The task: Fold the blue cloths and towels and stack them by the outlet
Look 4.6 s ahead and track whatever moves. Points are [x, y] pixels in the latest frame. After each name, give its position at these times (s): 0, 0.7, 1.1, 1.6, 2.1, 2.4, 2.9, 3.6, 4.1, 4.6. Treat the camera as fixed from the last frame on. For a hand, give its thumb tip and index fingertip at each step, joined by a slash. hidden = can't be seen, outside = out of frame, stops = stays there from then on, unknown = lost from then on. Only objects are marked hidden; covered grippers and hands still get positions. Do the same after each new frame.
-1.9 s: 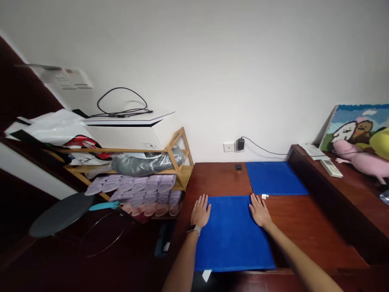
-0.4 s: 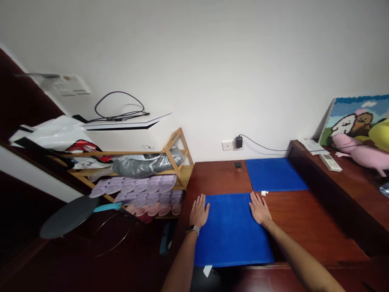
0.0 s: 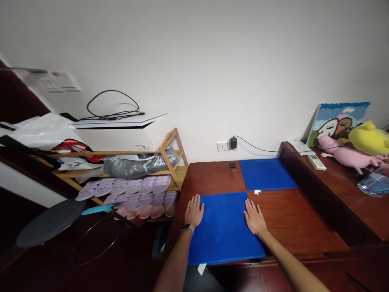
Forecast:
left hand: [202, 204]/[200, 194] [223, 214]/[220, 202] [204, 215]/[199, 204] [210, 211]/[209, 200] [224, 204]/[220, 194] [204, 206]/[201, 197] [205, 205]/[203, 196] [203, 225]/[200, 212] [204, 225]/[201, 213] [229, 236]/[224, 221]
right hand: [244, 211]/[245, 201] [245, 211]/[245, 200] [243, 208]/[245, 198] [241, 202]/[242, 193] [242, 202]/[242, 193] [243, 202]/[243, 193] [244, 221]/[247, 209] [245, 220]/[247, 208] [250, 236]/[251, 222] [250, 236]/[251, 221]

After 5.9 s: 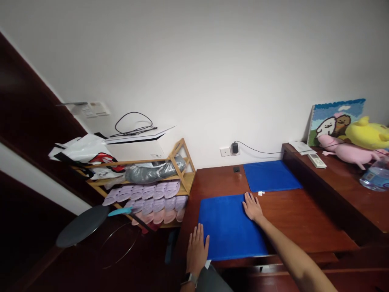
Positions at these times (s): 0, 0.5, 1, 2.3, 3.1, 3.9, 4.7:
left hand: [206, 237]/[203, 225] [241, 207]/[240, 198] [207, 206]/[206, 199] [209, 210]/[208, 201] [252, 217]/[249, 206] [208, 224]/[205, 213] [200, 244]/[199, 231]
right hand: [244, 203]/[246, 195] [245, 203]/[246, 195] [245, 203]/[246, 194] [247, 207]/[248, 199] [250, 218]/[248, 207] [251, 232]/[253, 219] [252, 233]/[252, 220]

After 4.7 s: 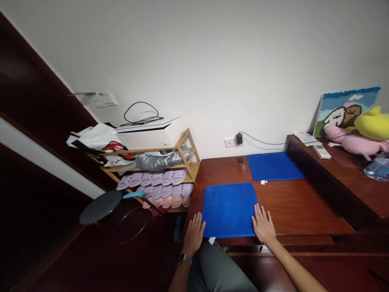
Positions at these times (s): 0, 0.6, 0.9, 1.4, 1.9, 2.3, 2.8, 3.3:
blue square cloth: [231, 208] [233, 215] [251, 223] [283, 182] [272, 152] [272, 162] [273, 185] [278, 201]
stack of blue cloths: [274, 165] [274, 165] [274, 165] [274, 165] [274, 165] [273, 175] [276, 206] hidden
left hand: [205, 224]/[204, 213] [201, 236]/[207, 234] [213, 222]/[215, 221] [249, 160]/[246, 161] [254, 163]/[256, 164] [254, 178]/[256, 176] [251, 208]/[257, 207] [267, 235]/[266, 217]
right hand: [253, 217]/[253, 206] [270, 236]/[261, 232] [300, 226]/[291, 220] [310, 154]/[306, 155] [301, 157]/[297, 157] [297, 177]/[293, 174] [304, 205]/[301, 201] [297, 226]/[293, 229]

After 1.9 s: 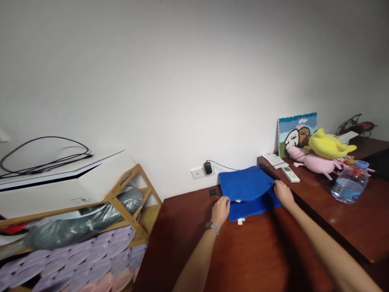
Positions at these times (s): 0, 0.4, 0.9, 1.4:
blue square cloth: [246, 184] [249, 194] [254, 230] [264, 257]
stack of blue cloths: [252, 208] [250, 207] [260, 269] hidden
left hand: [228, 203]/[231, 202] [232, 219]/[235, 215] [233, 275]/[240, 270] outside
right hand: [277, 185]/[273, 184] [278, 208]/[273, 203] [294, 250]/[289, 242] outside

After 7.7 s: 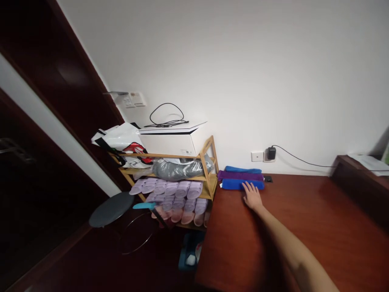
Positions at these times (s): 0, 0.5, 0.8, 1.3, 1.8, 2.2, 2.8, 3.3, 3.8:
long blue towel: [242, 185] [241, 191] [249, 222] [285, 242] [287, 242] [284, 232] [291, 234] [286, 239] [283, 237]
right hand: [247, 197]/[244, 185] [244, 196]/[244, 190] [259, 235]/[255, 222] [288, 254]/[291, 241] [292, 256]/[295, 252] [288, 244]/[292, 236] [287, 266]/[293, 241] [287, 270]/[295, 245] [291, 271]/[292, 247]

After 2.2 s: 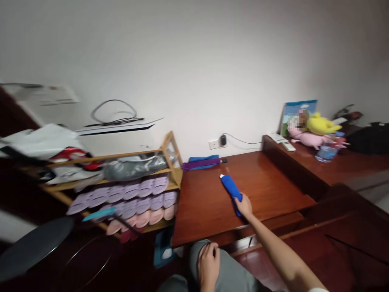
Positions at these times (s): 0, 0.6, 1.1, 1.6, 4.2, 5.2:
long blue towel: [233, 191] [235, 190] [233, 194] [231, 194] [228, 176] [220, 207]
left hand: [213, 248]/[217, 248] [239, 240]/[242, 243] [235, 244]/[239, 247] [231, 237]/[236, 236] [156, 173]/[154, 173] [194, 237]/[190, 236]
right hand: [235, 197]/[238, 193] [234, 209]/[237, 193] [234, 212]/[238, 196] [237, 211]/[237, 198] [285, 141]/[285, 141] [234, 225]/[226, 226]

